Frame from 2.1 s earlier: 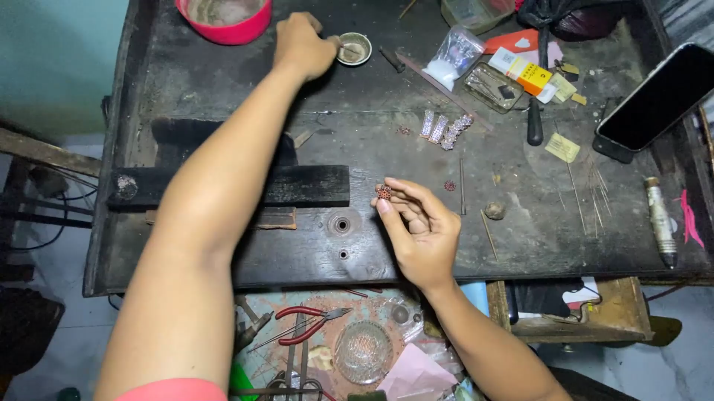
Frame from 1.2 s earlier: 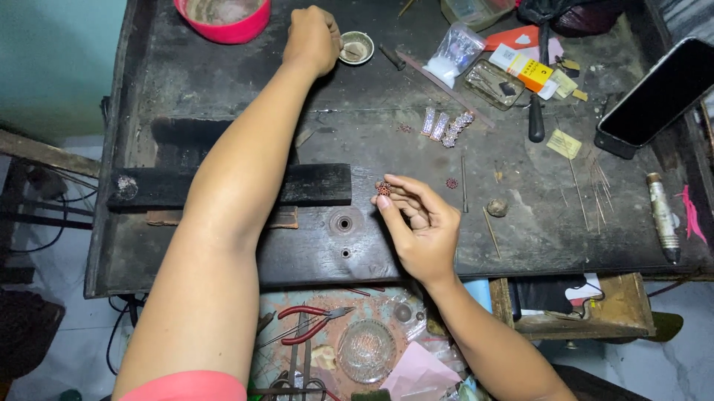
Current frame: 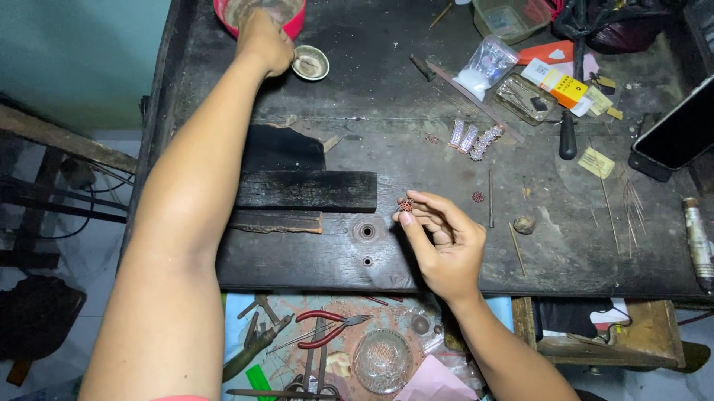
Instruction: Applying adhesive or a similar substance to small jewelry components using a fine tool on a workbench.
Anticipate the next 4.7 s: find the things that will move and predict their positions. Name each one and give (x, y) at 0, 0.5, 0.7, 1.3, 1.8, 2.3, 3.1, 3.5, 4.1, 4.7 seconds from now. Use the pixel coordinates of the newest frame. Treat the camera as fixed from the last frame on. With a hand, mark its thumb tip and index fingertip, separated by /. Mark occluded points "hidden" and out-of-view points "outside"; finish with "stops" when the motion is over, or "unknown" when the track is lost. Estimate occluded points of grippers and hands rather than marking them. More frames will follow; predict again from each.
small round metal cup: (310, 63) (302, 48) (267, 4) (246, 12) (247, 12) (242, 9) (224, 12) (219, 39) (280, 157) (335, 241)
thin red needle applicator: (301, 60) hidden hidden hidden hidden hidden hidden (211, 38) (268, 153) (322, 237)
left hand: (281, 44)/(279, 51) (273, 39)/(277, 51) (251, 0)/(263, 12) (252, 9)/(257, 12) (248, 8)/(246, 4) (236, 5)/outside (202, 7)/outside (196, 37)/(199, 48) (253, 160)/(253, 143) (309, 245)/(315, 224)

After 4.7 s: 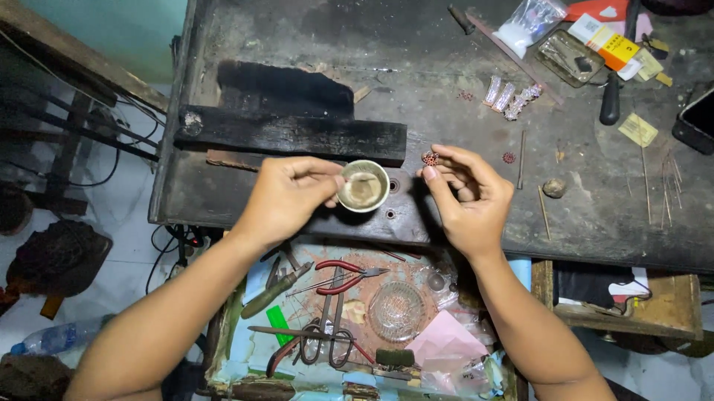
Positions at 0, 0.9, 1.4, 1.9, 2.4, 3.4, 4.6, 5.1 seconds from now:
small round metal cup: (363, 186) (388, 258) (383, 260) (376, 217) stops
copper flower-shaped jewelry piece: (430, 158) (412, 179) (404, 221) (430, 210) (419, 214) (418, 221) (431, 199) (425, 194)
thin red needle applicator: (351, 180) (377, 250) (371, 250) (366, 210) (357, 211) (327, 197) stops
red-handled pliers: (348, 274) (348, 274) (348, 274) (348, 274) (348, 274) (348, 274) (368, 264) (330, 222)
left hand: (338, 187)/(344, 168) (366, 252)/(372, 235) (360, 253)/(363, 237) (355, 212)/(357, 200) (344, 210)/(351, 207) (311, 203)/(309, 193) (349, 277)/(353, 271) (329, 224)/(338, 220)
right hand: (430, 168)/(437, 148) (413, 189)/(417, 166) (405, 232)/(408, 213) (432, 219)/(434, 201) (423, 224)/(423, 207) (425, 230)/(426, 215) (439, 210)/(439, 193) (431, 204)/(431, 189)

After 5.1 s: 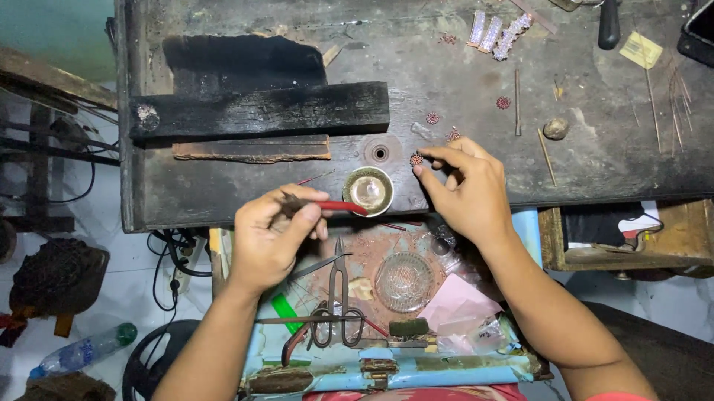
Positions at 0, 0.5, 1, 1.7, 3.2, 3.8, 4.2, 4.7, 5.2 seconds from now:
red-handled pliers: (316, 207) (332, 223) (322, 206) (330, 200) (321, 201) (319, 204) (322, 208) (315, 200) (321, 204)
left hand: (314, 211)/(324, 204) (330, 216)/(338, 213) (320, 203)/(324, 202) (330, 199)/(338, 197) (320, 197)/(328, 196) (318, 199)/(326, 200) (325, 205)/(331, 206) (318, 198)/(324, 196) (326, 204)/(332, 200)
right hand: (424, 170)/(422, 152) (388, 238)/(385, 270) (368, 224)/(374, 155) (371, 220)/(386, 163) stops

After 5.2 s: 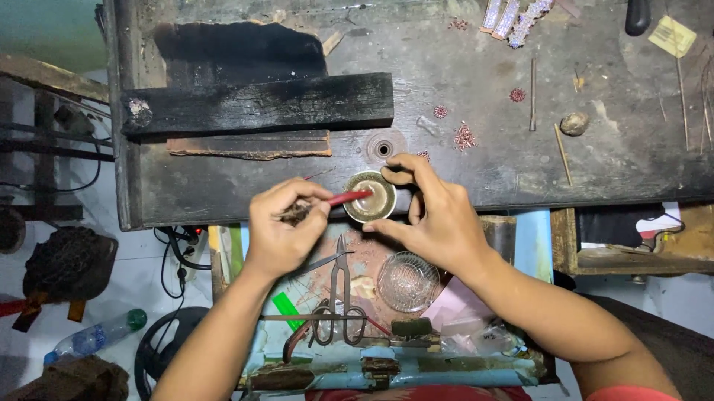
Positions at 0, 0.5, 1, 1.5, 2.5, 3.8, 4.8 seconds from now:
red-handled pliers: (321, 205) (316, 209) (311, 203) (320, 200) (329, 213) (325, 258) (305, 254)
left hand: (327, 205)/(333, 202) (319, 208)/(325, 207) (317, 205)/(321, 205) (327, 202)/(332, 200) (341, 215)/(342, 213) (325, 256)/(334, 257) (376, 225)/(352, 174)
right hand: (375, 225)/(392, 165) (374, 225)/(392, 163) (375, 225)/(392, 163) (374, 226)/(390, 164) (379, 226)/(392, 162) (385, 225)/(403, 154) (462, 153)/(491, 121)

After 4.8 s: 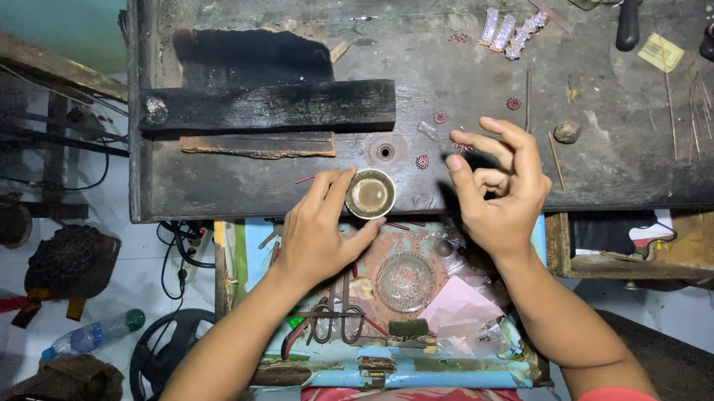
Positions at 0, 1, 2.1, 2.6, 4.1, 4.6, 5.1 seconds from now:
small round metal cup: (369, 194) (124, 255) (136, 242) (137, 245) (381, 206) (376, 201) (376, 202)
left hand: (377, 222)/(356, 173) (149, 258)/(96, 256) (162, 242)/(113, 246) (166, 244)/(113, 249) (396, 232)/(364, 192) (391, 228)/(357, 192) (388, 226)/(359, 183)
right hand: (459, 154)/(487, 124) (435, 169)/(460, 143) (435, 167)/(460, 142) (434, 167)/(457, 143) (459, 158)/(482, 131) (442, 163)/(461, 134) (426, 171)/(436, 139)

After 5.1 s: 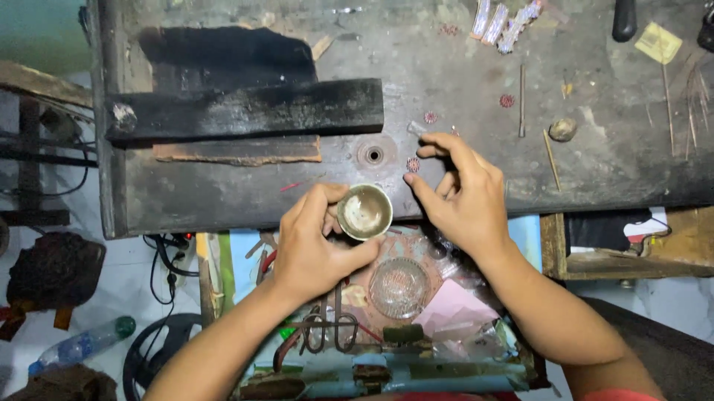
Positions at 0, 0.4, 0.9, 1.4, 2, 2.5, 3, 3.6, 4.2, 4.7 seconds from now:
small round metal cup: (364, 212) (362, 207) (365, 197) stops
copper flower-shaped jewelry piece: (413, 165) (414, 166) (423, 167) (412, 181) (410, 182) (420, 207) (431, 222) (422, 189) (409, 170) (421, 185)
thin red needle applicator: (298, 184) (298, 184) (298, 184) (298, 184) (282, 183) (315, 189) (327, 174) (327, 172) (323, 171) (328, 174)
left hand: (378, 236)/(345, 192) (377, 233)/(344, 195) (374, 222)/(353, 178) (383, 224)/(349, 182) (291, 186)/(287, 184) (311, 188)/(313, 192) (314, 174)/(322, 167) (309, 173)/(312, 164) (309, 176)/(313, 171) (314, 178)/(314, 166)
right hand: (417, 176)/(426, 142) (417, 176)/(426, 139) (424, 175)/(439, 135) (415, 192)/(432, 142) (413, 191)/(416, 170) (412, 207)/(426, 199) (428, 228)/(436, 217) (417, 196)/(433, 183) (408, 166)/(426, 164) (415, 183)/(440, 172)

